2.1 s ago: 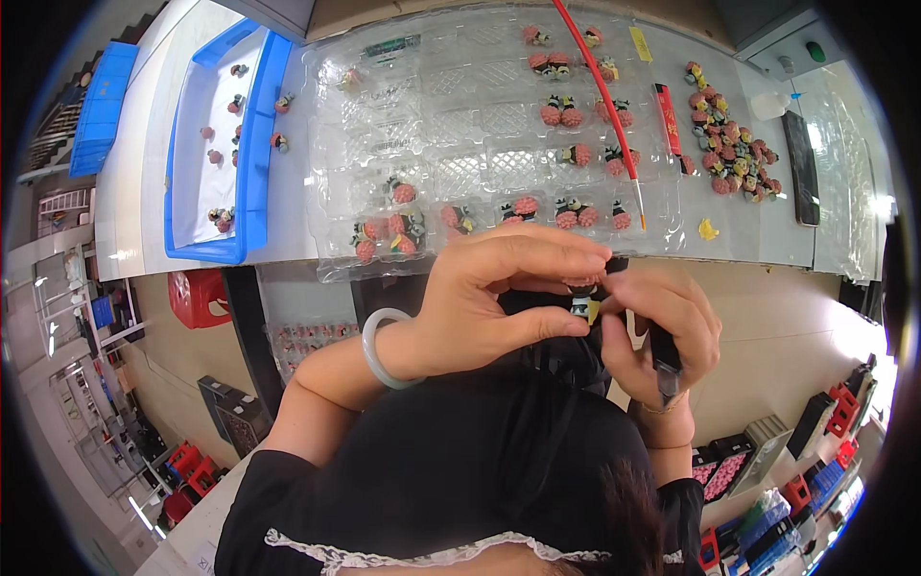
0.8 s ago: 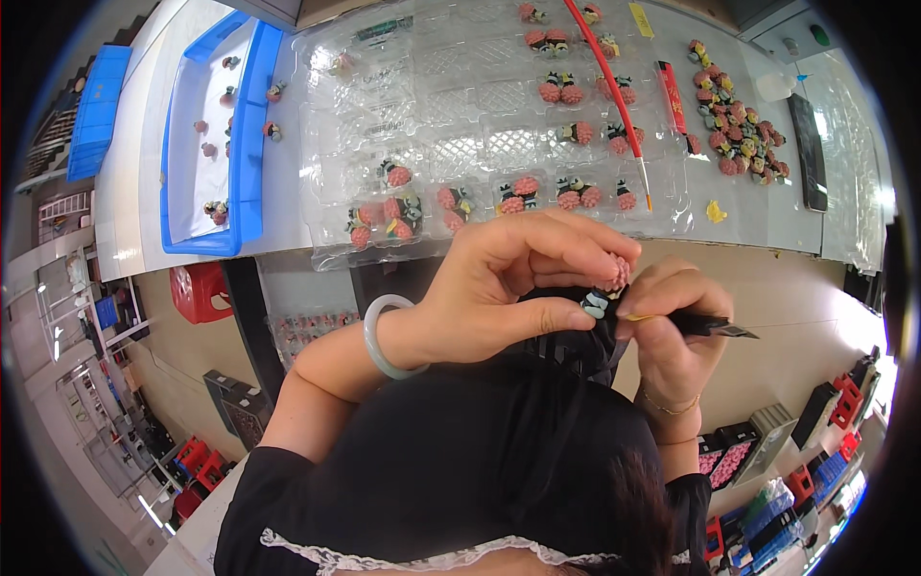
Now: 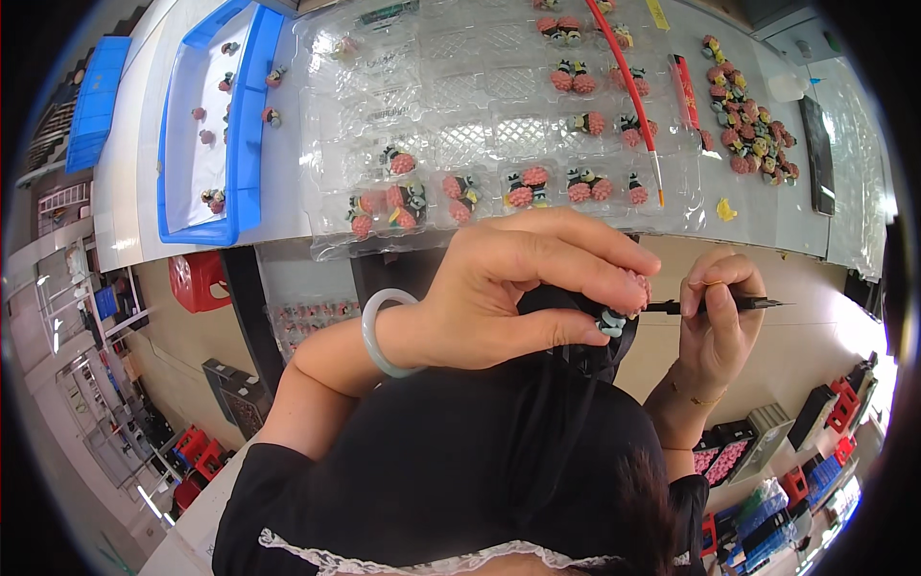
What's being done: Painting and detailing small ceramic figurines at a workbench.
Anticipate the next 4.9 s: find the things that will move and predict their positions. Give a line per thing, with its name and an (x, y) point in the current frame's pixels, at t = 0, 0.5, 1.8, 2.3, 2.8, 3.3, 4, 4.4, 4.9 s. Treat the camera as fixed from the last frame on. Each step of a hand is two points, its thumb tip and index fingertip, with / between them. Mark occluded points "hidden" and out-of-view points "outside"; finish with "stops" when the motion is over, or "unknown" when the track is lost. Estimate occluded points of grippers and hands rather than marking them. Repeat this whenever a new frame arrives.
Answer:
small pink-haired figurine: (622, 308) (623, 325) (623, 331) (613, 338) (625, 339) (617, 329) (615, 300) (594, 291) (192, 193)
black craft knife: (715, 304) (722, 298) (714, 293) (710, 293) (717, 291) (717, 290) (726, 288) (730, 287) (740, 238)
left hand: (594, 336)/(627, 306) (597, 349)/(612, 343) (593, 372)/(621, 333) (590, 376)/(615, 336) (588, 370)/(608, 353) (594, 363)/(626, 334) (589, 332)/(589, 269) (572, 315)/(576, 238) (195, 188)/(180, 176)
right hand: (719, 290)/(711, 279) (710, 286)/(702, 276) (700, 278)/(691, 270) stops

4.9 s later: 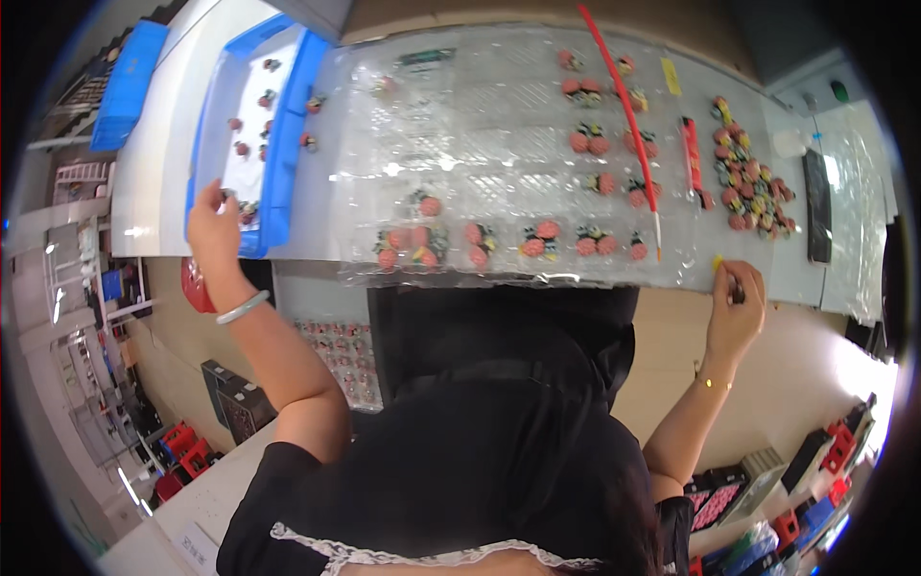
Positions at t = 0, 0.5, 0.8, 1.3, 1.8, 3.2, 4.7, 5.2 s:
small pink-haired figurine: (426, 203) (420, 198) (416, 194) (409, 191) outside (422, 18) (438, 56) (444, 47)
black craft knife: (735, 291) (752, 316) (692, 336) (633, 265) (669, 10) outside (681, 120) (588, 78)
left hand: (230, 196)/(216, 181) (422, 197)/(428, 193) (415, 221)/(423, 208) (380, 180)/(412, 141) (450, 3)/outside (389, 23)/outside (423, 171)/outside (362, 40)/(507, 38)
right hand: (728, 269)/(731, 264) (741, 289)/(747, 274) (664, 312)/(684, 289) (595, 256)/(601, 220) (526, 18)/outside outside (648, 120)/(651, 120) (468, 115)/(600, 82)

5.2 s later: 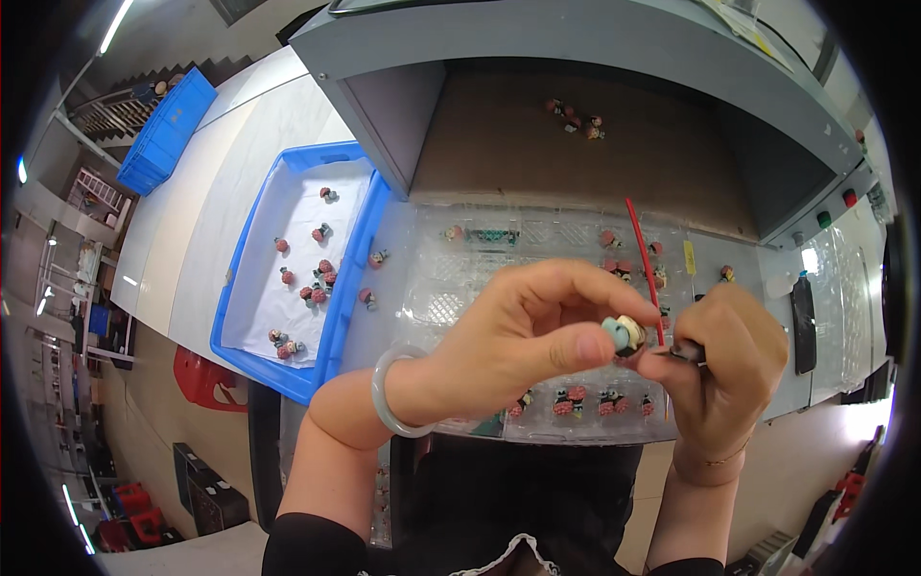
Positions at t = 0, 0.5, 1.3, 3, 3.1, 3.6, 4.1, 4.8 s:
small pink-haired figurine: (623, 336) (596, 336) (603, 358) (600, 363) (598, 345) (626, 305) (622, 292) (612, 339)
black craft knife: (686, 351) (657, 338) (651, 341) (649, 344) (660, 329) (673, 298) (670, 318) (656, 337)
left hand: (609, 348)/(641, 312) (589, 279)/(613, 341) (603, 311)/(594, 351) (609, 323)/(594, 351) (603, 306)/(602, 336) (599, 312)/(634, 282) (611, 321)/(626, 250) (605, 402)/(638, 300)
right hand: (617, 375)/(685, 343) (599, 378)/(664, 339) (596, 390)/(660, 337) (599, 378)/(655, 349) (597, 370)/(653, 340) (581, 346)/(657, 308) (621, 330)/(656, 313) (604, 361)/(664, 347)

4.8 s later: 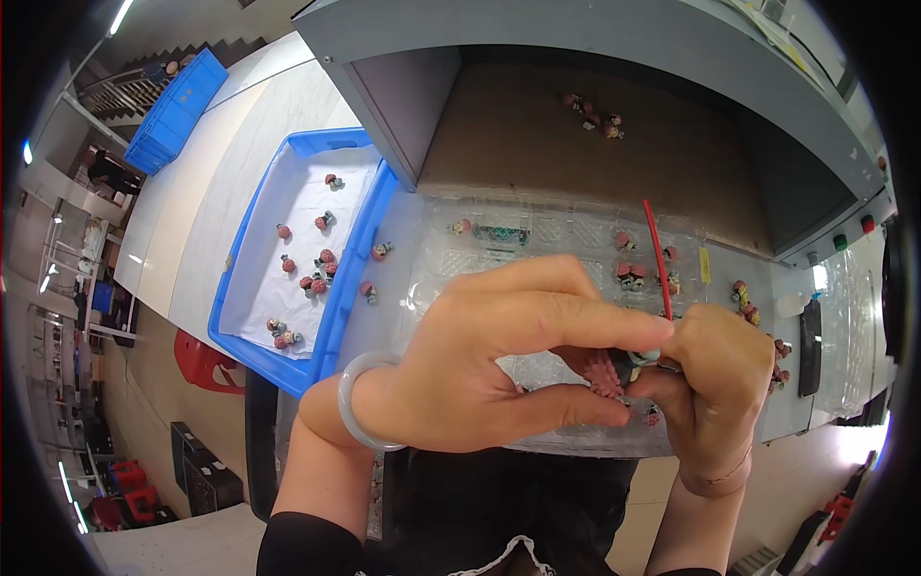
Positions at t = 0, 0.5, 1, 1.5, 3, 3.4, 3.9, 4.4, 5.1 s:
left hand: (606, 433)/(654, 329) (609, 433)/(651, 333) (606, 441)/(649, 339) (609, 425)/(651, 338) (610, 417)/(647, 343) (620, 441)/(647, 323) stops

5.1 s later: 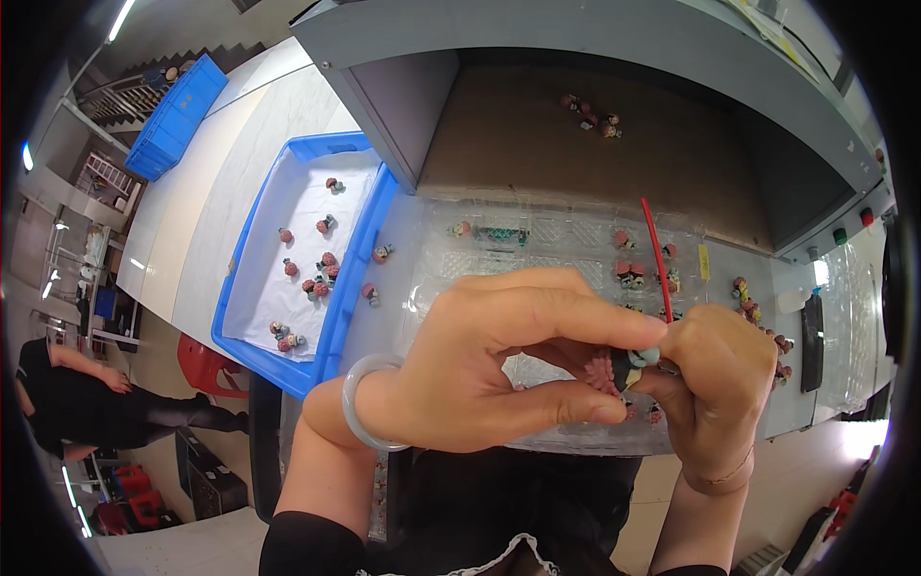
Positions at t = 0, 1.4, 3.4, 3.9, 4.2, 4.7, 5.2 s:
small pink-haired figurine: (619, 369) (618, 365) (618, 261) (585, 252) (610, 265) (628, 321) (620, 328)
black craft knife: (666, 367) (665, 364) hidden (752, 367) (714, 370) (822, 433) (812, 412)
red-handled paintbrush: (663, 281) (663, 281) (663, 281) (663, 281) (663, 281) (834, 407) (802, 364)
left hand: (613, 441)/(644, 334) (613, 434)/(641, 330) (632, 318)/(637, 216) (576, 280)/(591, 184) (596, 296)/(612, 210) (615, 366)/(625, 288) (604, 366)/(616, 312)

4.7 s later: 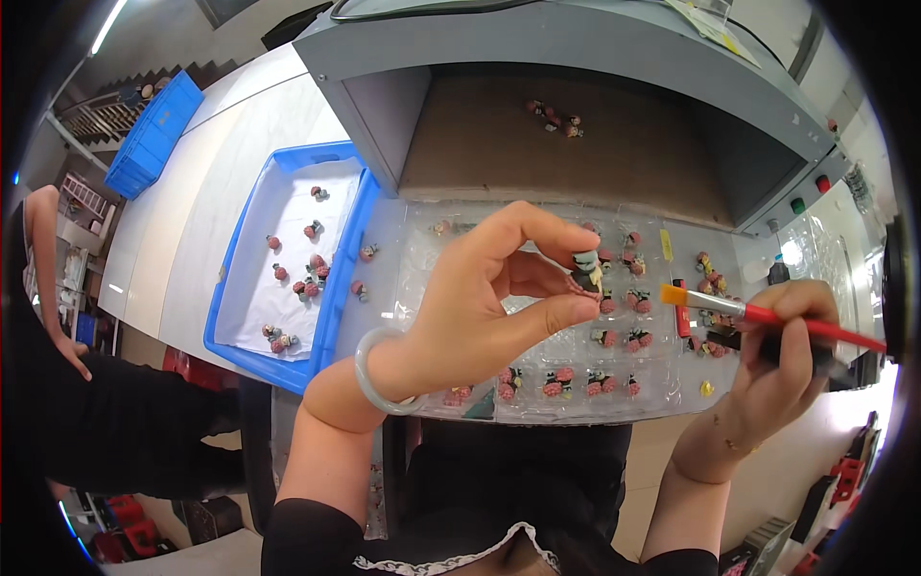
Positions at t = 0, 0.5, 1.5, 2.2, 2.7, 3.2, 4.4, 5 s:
small pink-haired figurine: (587, 274) (581, 281) (585, 289) (582, 268) (580, 285) (598, 309) (594, 317) (593, 314)
black craft knife: (784, 353) (763, 326) (764, 355) (704, 304) (633, 305) (635, 312) (630, 321) (630, 317)
red-handled paintbrush: (784, 320) (739, 282) (734, 309) (685, 286) (659, 220) stops
left hand: (582, 314)/(581, 246) (573, 318)/(575, 266) (581, 329)/(581, 276) (579, 311)/(578, 240) (569, 317)/(577, 235) (595, 353)/(600, 271) (595, 373)/(603, 287) (595, 368)/(599, 284)
right hand: (788, 316)/(775, 303) (740, 278)/(732, 273) (732, 311)/(729, 294) (699, 306)/(708, 300) (590, 327)/(626, 294) (591, 329)/(640, 311) (585, 346)/(637, 325) (583, 342)/(639, 323)

